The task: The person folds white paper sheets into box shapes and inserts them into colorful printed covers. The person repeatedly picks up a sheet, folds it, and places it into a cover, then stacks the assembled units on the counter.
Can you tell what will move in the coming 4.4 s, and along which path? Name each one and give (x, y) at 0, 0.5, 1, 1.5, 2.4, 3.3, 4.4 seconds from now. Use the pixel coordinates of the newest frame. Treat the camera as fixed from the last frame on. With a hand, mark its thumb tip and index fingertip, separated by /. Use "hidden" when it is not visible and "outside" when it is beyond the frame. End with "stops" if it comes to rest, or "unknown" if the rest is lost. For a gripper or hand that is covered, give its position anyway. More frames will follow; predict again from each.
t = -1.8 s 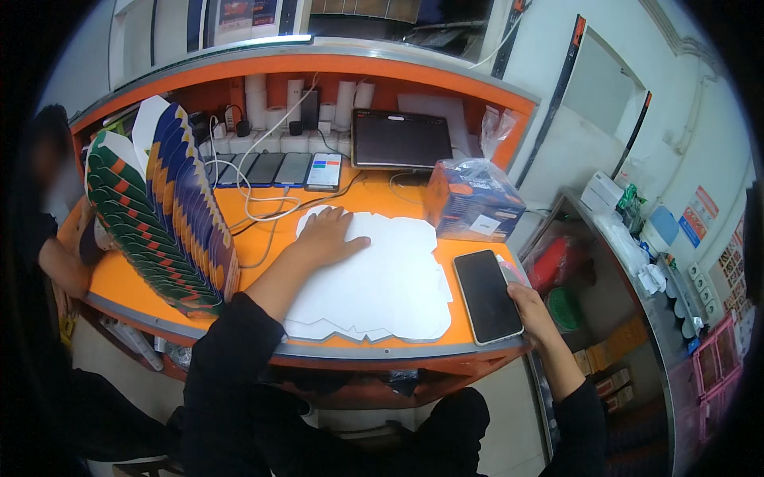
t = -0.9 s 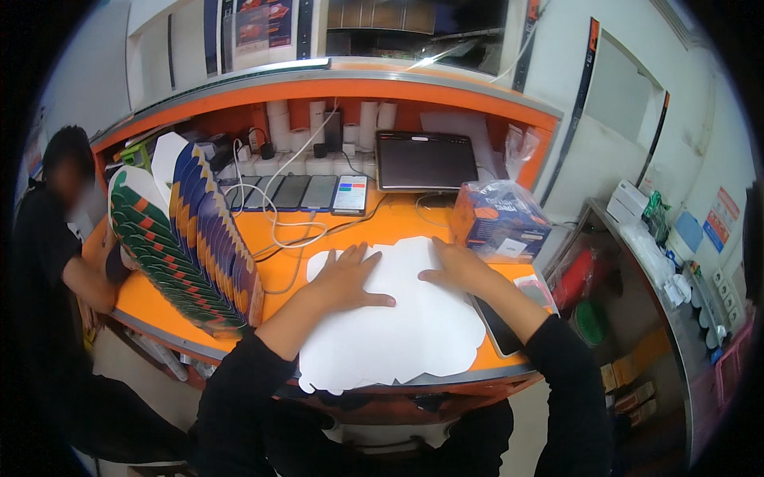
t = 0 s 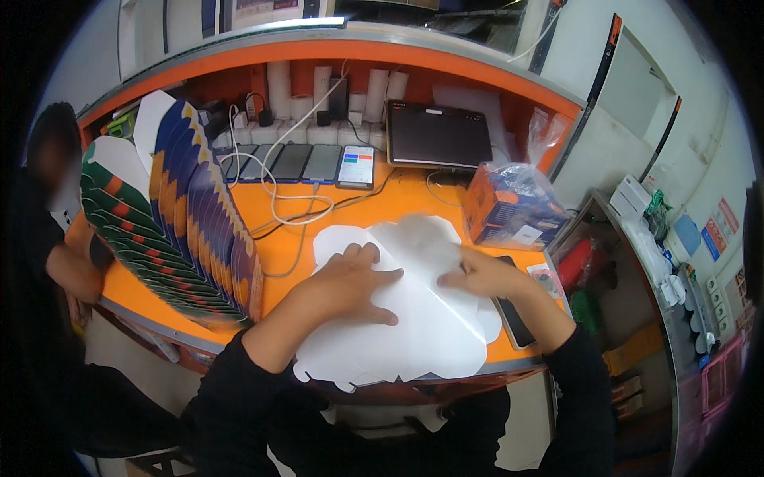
colorful printed box sheet with white back: (396, 308) (389, 316) (411, 301) (405, 329) (396, 322) (395, 315) (476, 258)
left hand: (391, 319)/(392, 274) (393, 261)/(382, 218) (363, 266)/(347, 213) (396, 320)/(399, 301) (391, 324)/(400, 292) (348, 268)/(330, 232) (423, 352)/(450, 305)
right hand: (438, 287)/(427, 243) (447, 308)/(429, 284) (466, 271)/(464, 255) (438, 324)/(410, 276) (451, 283)/(467, 261) (488, 264)/(475, 249) (574, 233)/(520, 213)

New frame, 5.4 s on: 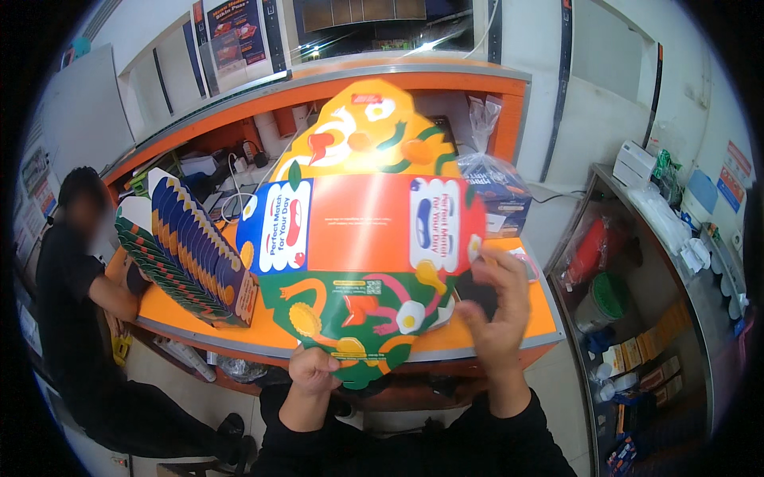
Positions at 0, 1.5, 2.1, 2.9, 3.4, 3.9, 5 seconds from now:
colorful printed box sheet with white back: (361, 224) (341, 254) (400, 276) (340, 284) (340, 288) (365, 276) (343, 292)
left hand: (326, 367)/(339, 294) (344, 322)/(355, 282) (263, 287)/(337, 256) (343, 381)/(348, 308) (334, 344)/(352, 284) (349, 284)/(364, 249) (310, 382)/(328, 311)
right hand: (449, 302)/(475, 254) (396, 315)/(406, 279) (432, 301)/(422, 269) (407, 303)/(419, 261) (417, 314)/(414, 287) (414, 292)/(396, 271) (402, 314)/(377, 315)

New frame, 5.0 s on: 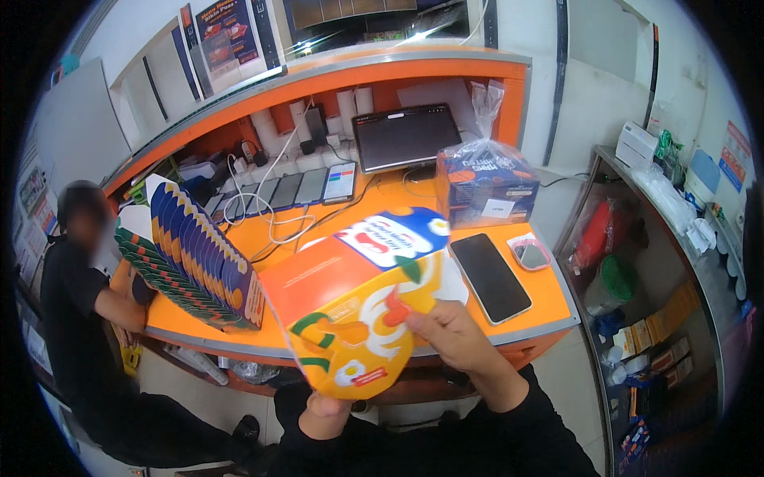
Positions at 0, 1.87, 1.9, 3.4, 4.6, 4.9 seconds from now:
colorful printed box sheet with white back: (352, 292) (355, 295) (353, 287) (337, 303) (364, 278) (373, 290)
left hand: (325, 388)/(338, 313) (325, 340)/(340, 298) (316, 338)/(331, 294) (281, 349)/(340, 272) (409, 329)/(428, 286) (383, 358)/(306, 260)
right hand: (415, 311)/(389, 313) (395, 332)/(423, 273) (394, 333)/(427, 271) (418, 316)/(410, 301) (421, 249)/(410, 218) (438, 282)/(423, 218)

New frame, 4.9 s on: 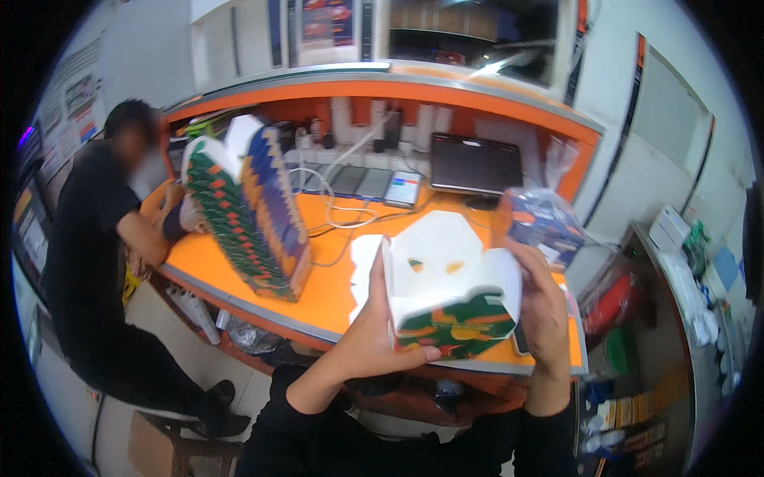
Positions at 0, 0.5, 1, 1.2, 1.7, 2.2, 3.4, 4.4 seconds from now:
colorful printed box sheet with white back: (450, 292) (461, 231) (265, 99) (246, 117) (285, 145) (329, 160) (241, 163) (244, 157)
tall stack of nested green and blue boxes: (248, 211) (248, 211) (286, 231) (283, 233) (284, 239) (322, 231) (262, 228) (256, 222)
left hand: (439, 355)/(389, 248) (300, 279)/(203, 250) (335, 299)/(242, 270) (333, 296)/(240, 272) (353, 315)/(253, 291) (359, 310)/(264, 282) (218, 219)/(223, 165) (202, 199)/(231, 188)
right hand: (511, 299)/(507, 243) (483, 285)/(496, 229) (265, 77)/(319, 53) (252, 158)/(317, 59) (289, 126)/(295, 119) (309, 204)/(321, 198) (264, 209)/(289, 129) (329, 199)/(338, 143)

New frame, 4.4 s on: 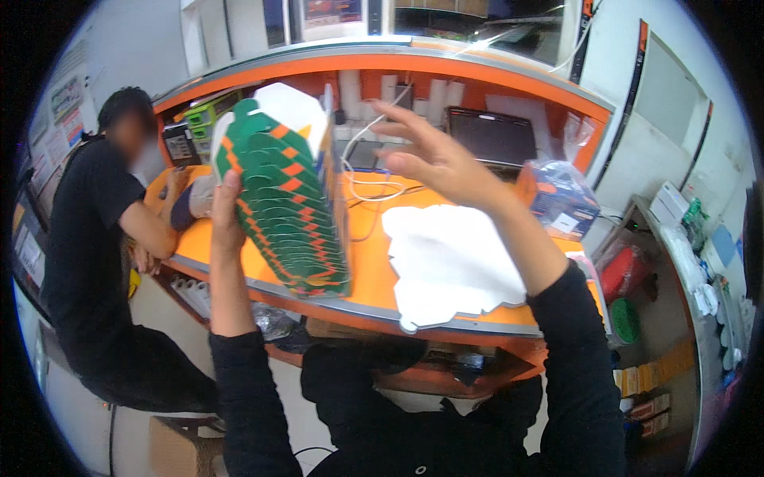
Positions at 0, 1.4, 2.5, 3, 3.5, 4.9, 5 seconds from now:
colorful printed box sheet with white back: (275, 125) (249, 127) stops
colorful printed box sheet with white back: (454, 265) (450, 271) (464, 285) (449, 309) (458, 278) (449, 293) (449, 292)
tall stack of nested green and blue boxes: (286, 197) (263, 196) stops
left hand: (225, 175)/(256, 161) (474, 322)/(462, 269) (444, 292)/(456, 269) (458, 265)/(459, 231) (438, 276)/(453, 251) (443, 305)/(446, 268) (440, 304)/(444, 267)
right hand: (390, 166)/(381, 110) (485, 277)/(466, 243) (495, 292)/(474, 240) (502, 304)/(482, 259) (497, 250)/(505, 237) (465, 320)/(460, 278) (472, 329)/(469, 289)

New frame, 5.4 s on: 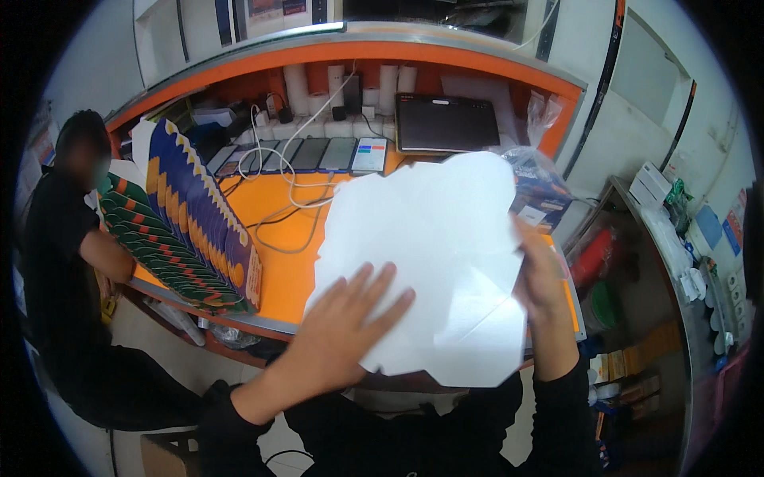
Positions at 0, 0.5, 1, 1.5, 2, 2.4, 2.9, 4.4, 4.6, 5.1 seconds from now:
colorful printed box sheet with white back: (424, 268) (417, 134) (393, 199) (375, 239) (377, 242) (379, 244) (461, 225) (435, 268) (430, 285) (395, 195)
left hand: (368, 353)/(407, 294) (274, 245)/(357, 184) (367, 344)/(387, 275) (362, 316)/(378, 272) (389, 295)/(388, 263) (362, 283)/(370, 255) (338, 351)/(410, 270) (410, 255)/(410, 222) (410, 259)/(412, 225) (361, 270)/(368, 232)
right hand: (520, 227)/(485, 212) (490, 198)/(464, 179) (450, 295)/(462, 241) (460, 297)/(458, 270) (444, 303)/(460, 297) (439, 303)/(470, 243) (442, 306)/(432, 281) (492, 279)/(485, 265) (476, 271)/(480, 240) (423, 343)/(414, 303)

